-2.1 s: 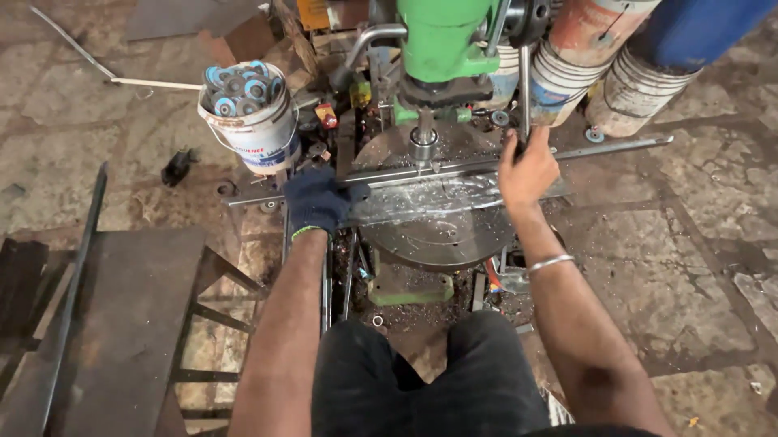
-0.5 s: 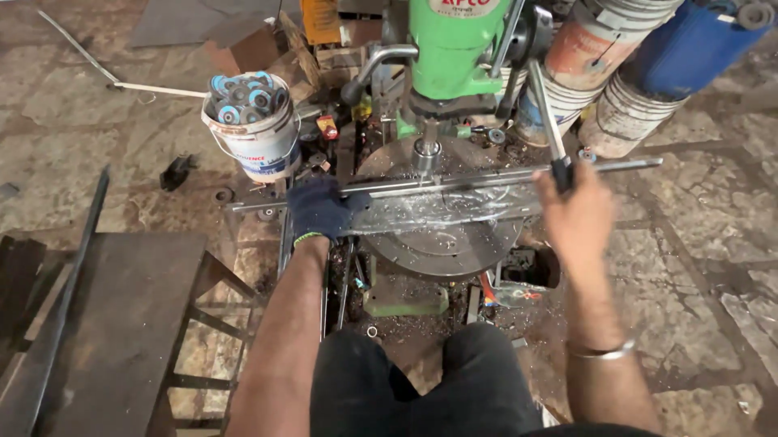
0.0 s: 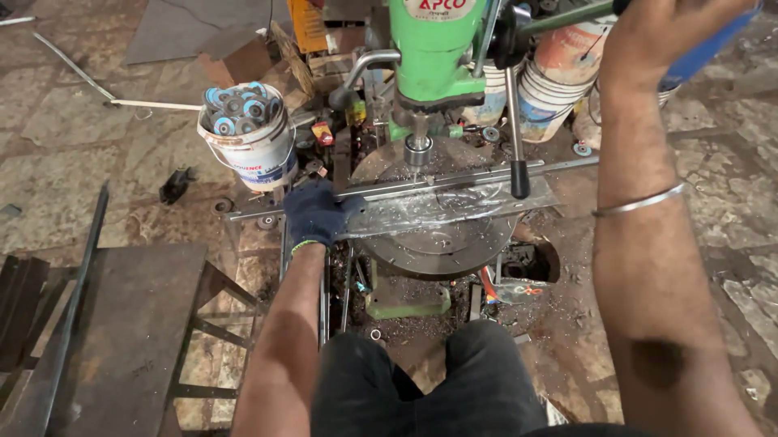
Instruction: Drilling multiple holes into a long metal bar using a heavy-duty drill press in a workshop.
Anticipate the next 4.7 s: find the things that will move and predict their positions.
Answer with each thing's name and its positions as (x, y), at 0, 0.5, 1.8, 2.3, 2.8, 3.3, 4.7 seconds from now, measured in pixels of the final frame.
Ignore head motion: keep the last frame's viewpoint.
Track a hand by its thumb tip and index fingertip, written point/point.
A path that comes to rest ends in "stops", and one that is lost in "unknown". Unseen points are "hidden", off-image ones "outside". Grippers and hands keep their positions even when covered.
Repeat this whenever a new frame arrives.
long metal bar: (445, 185) (445, 184) (491, 170) (491, 170) (491, 168) (498, 167) (504, 164)
drill press feed handle with black grips: (556, 56) (553, 16) hidden hidden (559, 25) (543, 77) (531, 84)
left hand: (365, 203)/(342, 197) (264, 218)/(245, 212) (361, 197)/(353, 191) (371, 192)/(359, 189) (374, 191)/(362, 189) (375, 193)/(362, 187) (385, 188)/(364, 183)

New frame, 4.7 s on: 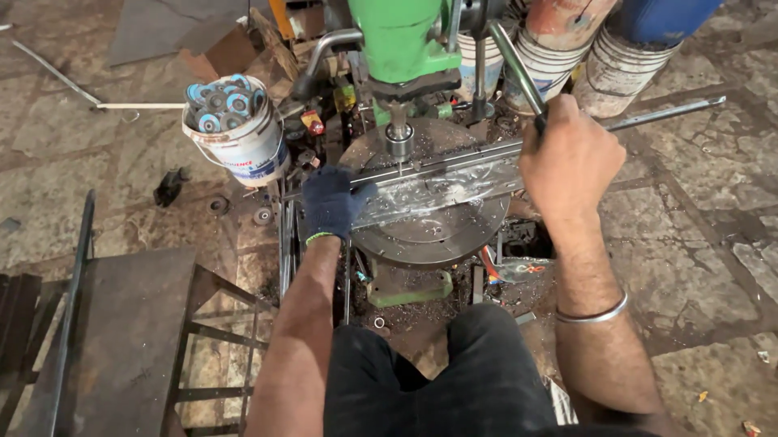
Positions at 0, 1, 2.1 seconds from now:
drill press feed handle with black grips: (518, 70) (506, 85) (507, 75)
right hand: (532, 124)/(555, 122) (489, 119)/(504, 127) (487, 112)/(494, 112)

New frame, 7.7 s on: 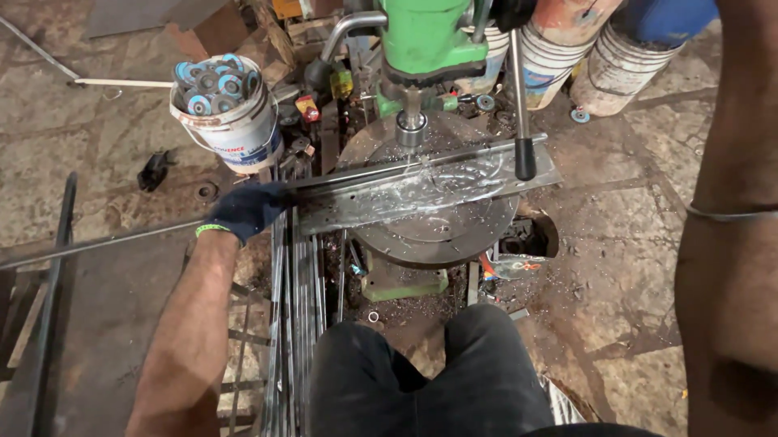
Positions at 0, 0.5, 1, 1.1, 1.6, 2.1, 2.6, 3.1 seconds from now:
drill press feed handle with black grips: hidden hidden (568, 19) (547, 25) (539, 65) (532, 66) (527, 67) (502, 81)
left hand: (289, 201)/(291, 189) (292, 196)/(282, 198) (294, 197)/(280, 197) (291, 199)/(279, 199) (290, 196)/(285, 189) (360, 187)/(337, 179) stops

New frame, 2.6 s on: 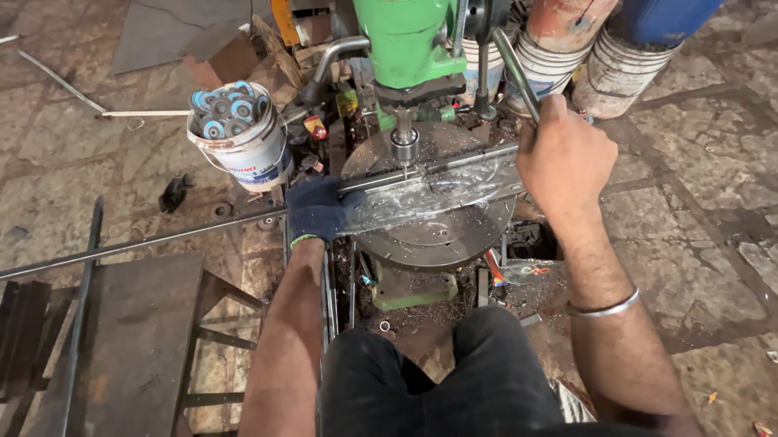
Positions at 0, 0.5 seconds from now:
drill press feed handle with black grips: (517, 73) (499, 88)
right hand: (526, 125)/(551, 119) (487, 118)/(504, 134)

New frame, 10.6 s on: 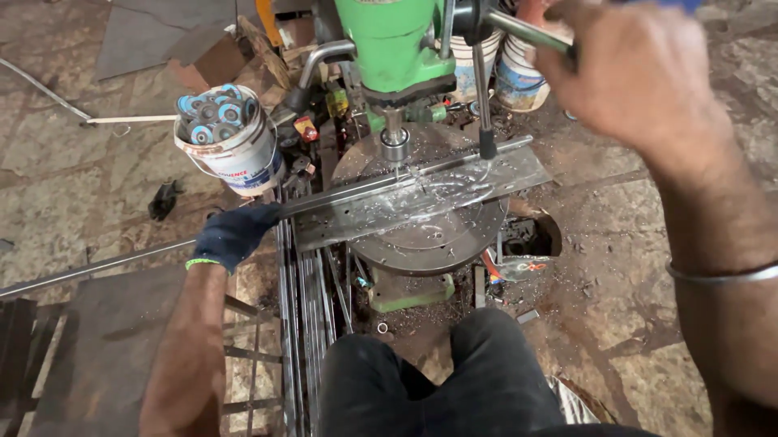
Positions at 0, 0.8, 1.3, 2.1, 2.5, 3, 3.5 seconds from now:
drill press feed handle with black grips: (532, 34) (503, 68) (504, 68) (487, 81) (483, 82) (485, 78) (481, 70)
left hand: (272, 218)/(276, 208) (346, 188)/(334, 186) (352, 195)/(335, 182) stops
right hand: (537, 44)/(549, 25) (511, 119)/(532, 105) (508, 117)/(530, 102) (476, 122)/(494, 131) (476, 110)/(491, 126) (474, 103)/(489, 116) (466, 110)/(473, 115)

